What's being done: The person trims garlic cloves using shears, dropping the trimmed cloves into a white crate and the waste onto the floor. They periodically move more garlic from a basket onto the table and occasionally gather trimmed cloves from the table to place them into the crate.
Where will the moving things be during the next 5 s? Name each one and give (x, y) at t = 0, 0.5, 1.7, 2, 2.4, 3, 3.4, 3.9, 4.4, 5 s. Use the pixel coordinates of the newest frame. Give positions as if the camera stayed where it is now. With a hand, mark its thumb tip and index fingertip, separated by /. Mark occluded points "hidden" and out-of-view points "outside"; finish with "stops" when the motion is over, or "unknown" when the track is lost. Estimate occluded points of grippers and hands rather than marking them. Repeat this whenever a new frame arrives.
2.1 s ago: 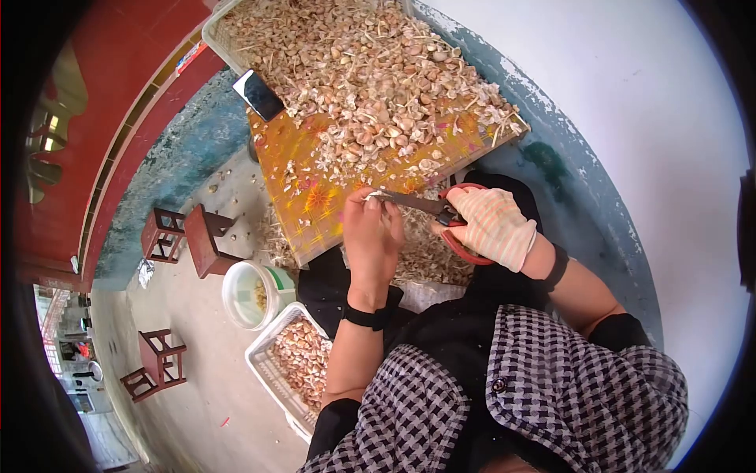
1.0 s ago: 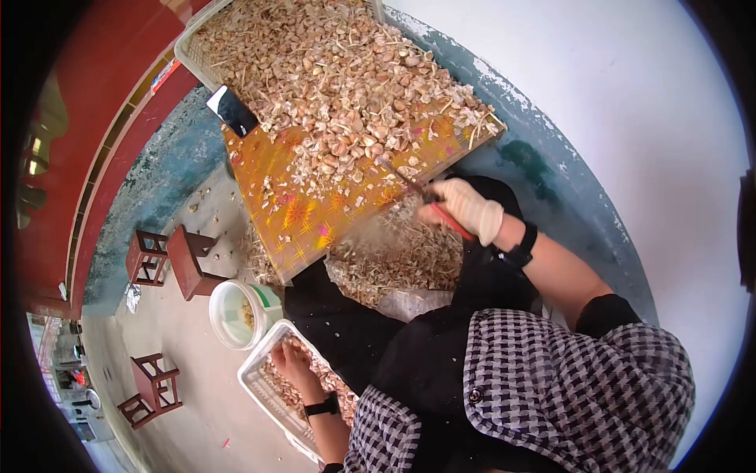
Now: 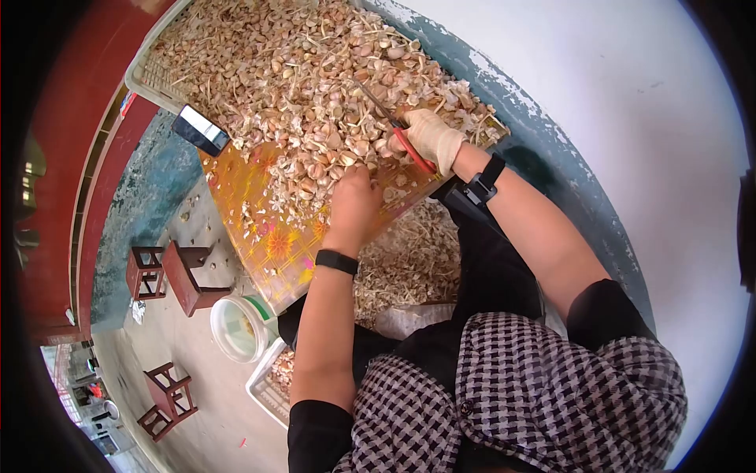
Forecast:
red-handled shears: (397, 125) (371, 166) (426, 235) (436, 254) (435, 258) (411, 284) (416, 173) (392, 162) (365, 164) (376, 159)
pale garlic clove: hidden (356, 175) (361, 246) (365, 253) (334, 263) hidden hidden hidden hidden hidden
left hand: (372, 180)/(367, 177) (344, 175)/(359, 171) (351, 225)/(375, 218) (352, 232)/(374, 217) (314, 249)/(343, 246) (210, 348)/(221, 357) (201, 345)/(203, 346) (207, 338)/(210, 334) (209, 339)/(210, 333) (212, 354)/(207, 342)
right hand: (393, 148)/(396, 139) (363, 183)/(362, 173) (417, 254)/(424, 222) (433, 274)/(445, 246) (424, 272)/(437, 288) (401, 304)/(409, 299) (404, 190)/(411, 190) (380, 174)/(388, 155) (368, 173)/(362, 155) (367, 168)/(372, 154)

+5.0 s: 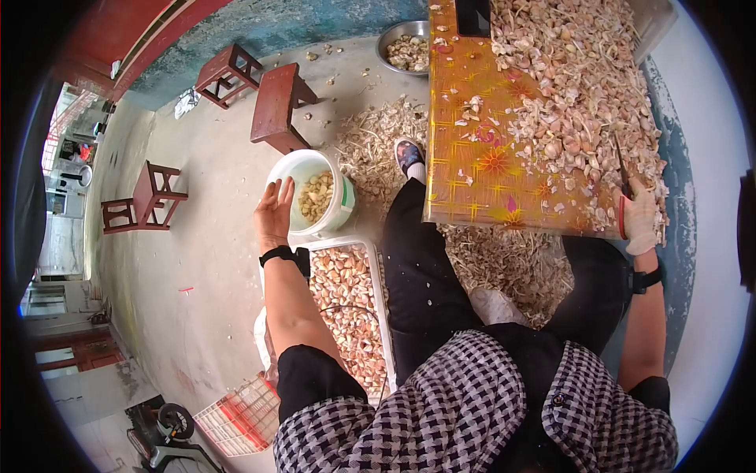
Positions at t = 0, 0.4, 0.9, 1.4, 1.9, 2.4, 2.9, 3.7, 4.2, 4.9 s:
red-handled shears: (625, 189) (535, 255) (576, 175) (621, 298) (631, 300) (625, 275) (623, 289) (636, 260) (611, 279) (647, 288)
garlic clove with loose skin: hidden hidden hidden hidden (607, 183) (626, 230) (632, 248) (632, 256) (629, 266) (625, 279)
left hand: (277, 198)/(275, 181) (317, 255)/(321, 254) (328, 322)/(328, 325) (591, 199)/(584, 189) (611, 189)/(606, 183) (625, 235)/(628, 220) (632, 254)/(635, 241) (632, 263)/(637, 251) (606, 278)/(614, 260) (619, 279)/(622, 264)
right hand: (618, 189)/(622, 182) (518, 271)/(515, 273) (559, 188)/(545, 196) (615, 303)/(609, 303) (628, 297)/(623, 295) (619, 285)/(628, 276) (617, 297)/(627, 290) (632, 267)/(636, 259) (605, 292)/(619, 276) (635, 293)/(630, 285)

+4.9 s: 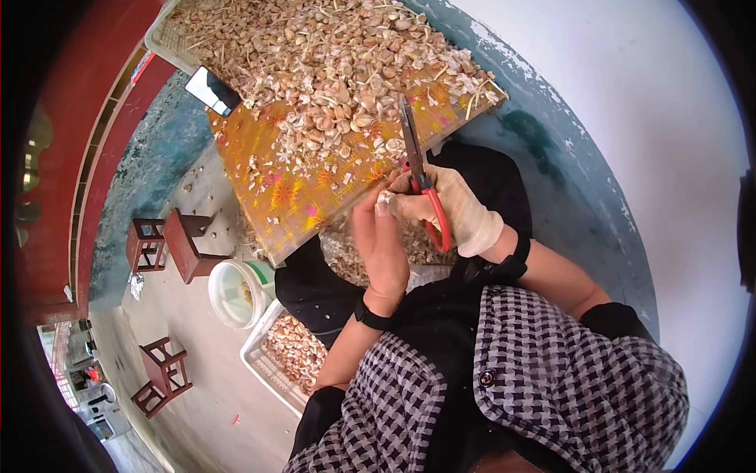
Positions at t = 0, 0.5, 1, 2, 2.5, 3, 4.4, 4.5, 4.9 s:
red-handled shears: (421, 182) (412, 177) (381, 177) (435, 209) (433, 221) (434, 205) (431, 190) (432, 195) (445, 204)
garlic clove with loose skin: (385, 199) (382, 196) (357, 185) (360, 215) (354, 211) (341, 207) (362, 192) (363, 199) (369, 202)
left hand: (382, 204)/(383, 185) (377, 201)/(381, 182) (345, 179)/(358, 173) (339, 203)/(360, 211) (333, 202)/(352, 209) (327, 195)/(344, 199) (370, 205)/(369, 197) (370, 215)/(367, 205) (383, 213)/(385, 199)
right hand: (393, 204)/(396, 198) (389, 197)/(392, 198) (364, 195)/(378, 176) (450, 220)/(454, 194) (440, 233)/(449, 218) (418, 227)/(440, 211) (435, 211)/(450, 175) (435, 214)/(451, 179) (441, 224)/(458, 198)

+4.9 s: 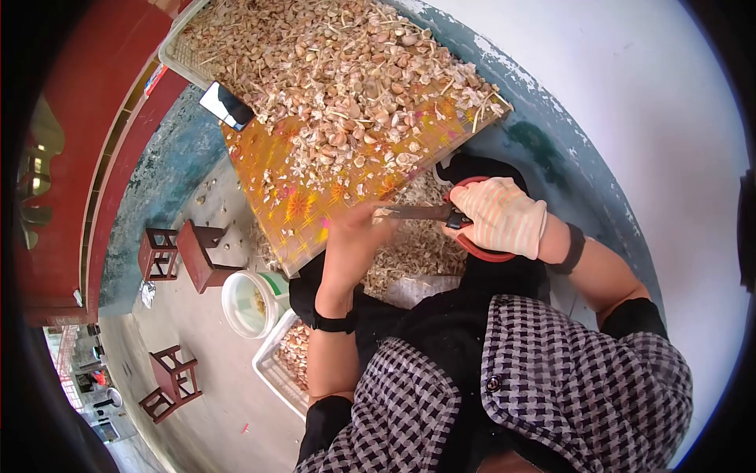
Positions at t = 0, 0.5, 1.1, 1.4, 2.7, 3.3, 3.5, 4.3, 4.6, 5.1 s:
red-handled shears: (452, 215) (421, 107) (366, 136) (393, 159) (417, 171) (399, 100) (416, 89) (404, 128) (395, 156) (429, 236)
garlic clove: hidden hidden (364, 150) (344, 188) hidden hidden hidden hidden hidden hidden
garlic clove: hidden hidden hidden hidden hidden hidden hidden (386, 132) (379, 159) (364, 222)
left hand: (394, 224)/(396, 211) (357, 182)/(368, 182) (356, 153)/(366, 149) (348, 188)/(352, 176) (325, 389)/(325, 391) (275, 348)/(273, 346) (304, 234)/(314, 224) (390, 132)/(398, 130) (389, 167)/(400, 168) (354, 222)/(363, 224)
right hand: (449, 234)/(465, 209) (410, 117)/(416, 117) (361, 149)/(366, 131) (387, 186)/(396, 152) (408, 184)/(418, 177) (402, 106)/(404, 97) (408, 99)/(415, 100) (397, 141)/(406, 134) (394, 172)/(404, 157) (429, 267)/(446, 217)

